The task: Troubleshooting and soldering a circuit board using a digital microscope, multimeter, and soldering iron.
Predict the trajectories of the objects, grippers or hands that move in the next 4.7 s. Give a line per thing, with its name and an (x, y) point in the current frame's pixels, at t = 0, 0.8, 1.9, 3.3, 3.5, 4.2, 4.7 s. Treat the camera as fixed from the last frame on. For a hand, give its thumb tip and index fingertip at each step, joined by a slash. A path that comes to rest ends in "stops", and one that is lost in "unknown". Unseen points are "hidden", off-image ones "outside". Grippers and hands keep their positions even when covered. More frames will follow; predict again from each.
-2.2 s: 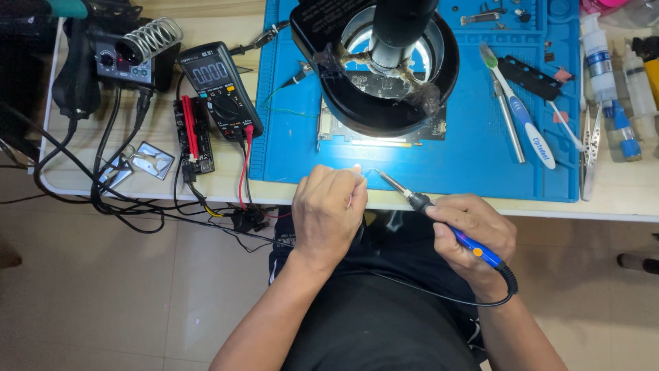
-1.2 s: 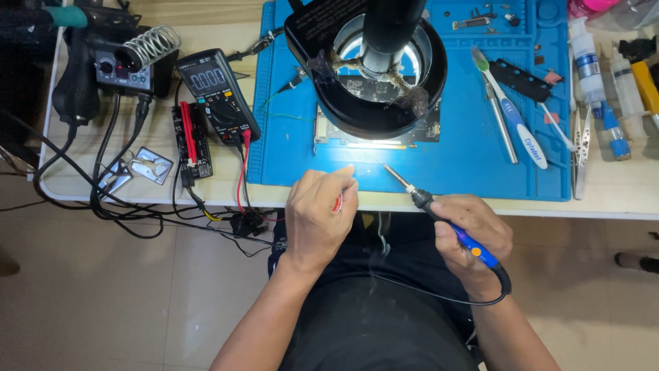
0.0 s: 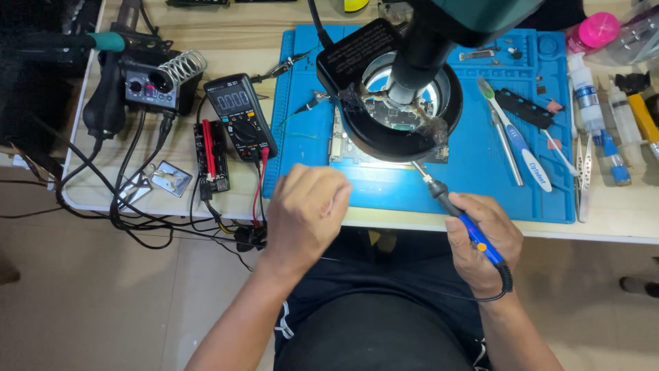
blue-handled soldering iron: (463, 218) (459, 214) (451, 225) (410, 203) stops
solder wire spool with red and white label: (328, 206) hidden (271, 54) stops
left hand: (347, 184)/(344, 189) (291, 42)/(290, 12) (330, 196)/(324, 202) (339, 188)/(341, 186) (338, 187)/(343, 184) (367, 190)/(371, 189) (358, 164)/(351, 173)
right hand: (451, 211)/(454, 198) (446, 223)/(452, 198) (433, 226)/(434, 202) (377, 194)/(384, 177) (380, 193)/(382, 188) (379, 191)/(385, 189) (384, 180)/(388, 177)

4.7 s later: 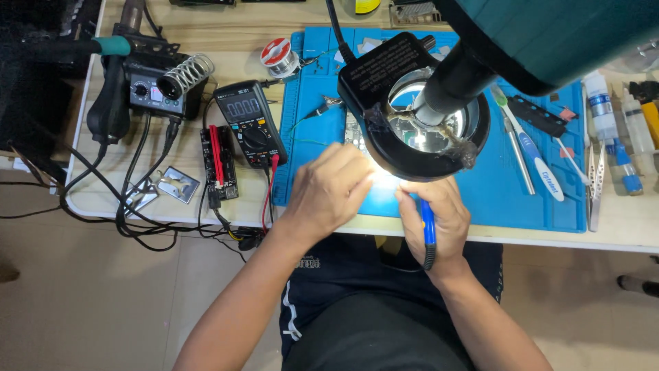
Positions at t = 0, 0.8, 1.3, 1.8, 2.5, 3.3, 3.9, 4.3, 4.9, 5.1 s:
blue-handled soldering iron: (425, 211) (461, 217) (454, 218) (459, 220) (437, 191) (420, 191) (441, 203) (468, 226) (455, 230) (455, 230)
left hand: (371, 172)/(363, 181) (361, 168)/(369, 154) (355, 161)/(371, 147) (351, 160)/(370, 148) (376, 161)/(364, 174) (383, 163)/(365, 176) (371, 156)/(361, 160) (349, 160)/(372, 137) (347, 164)/(374, 138) (352, 165)/(377, 142)
right hand: (398, 189)/(403, 186) (444, 212)/(444, 194) (439, 214)/(440, 199) (445, 216)/(445, 201) (408, 180)/(425, 169) (400, 177)/(411, 168) (423, 193)/(431, 177) (453, 220)/(454, 197) (433, 219)/(434, 208) (436, 222)/(436, 210)

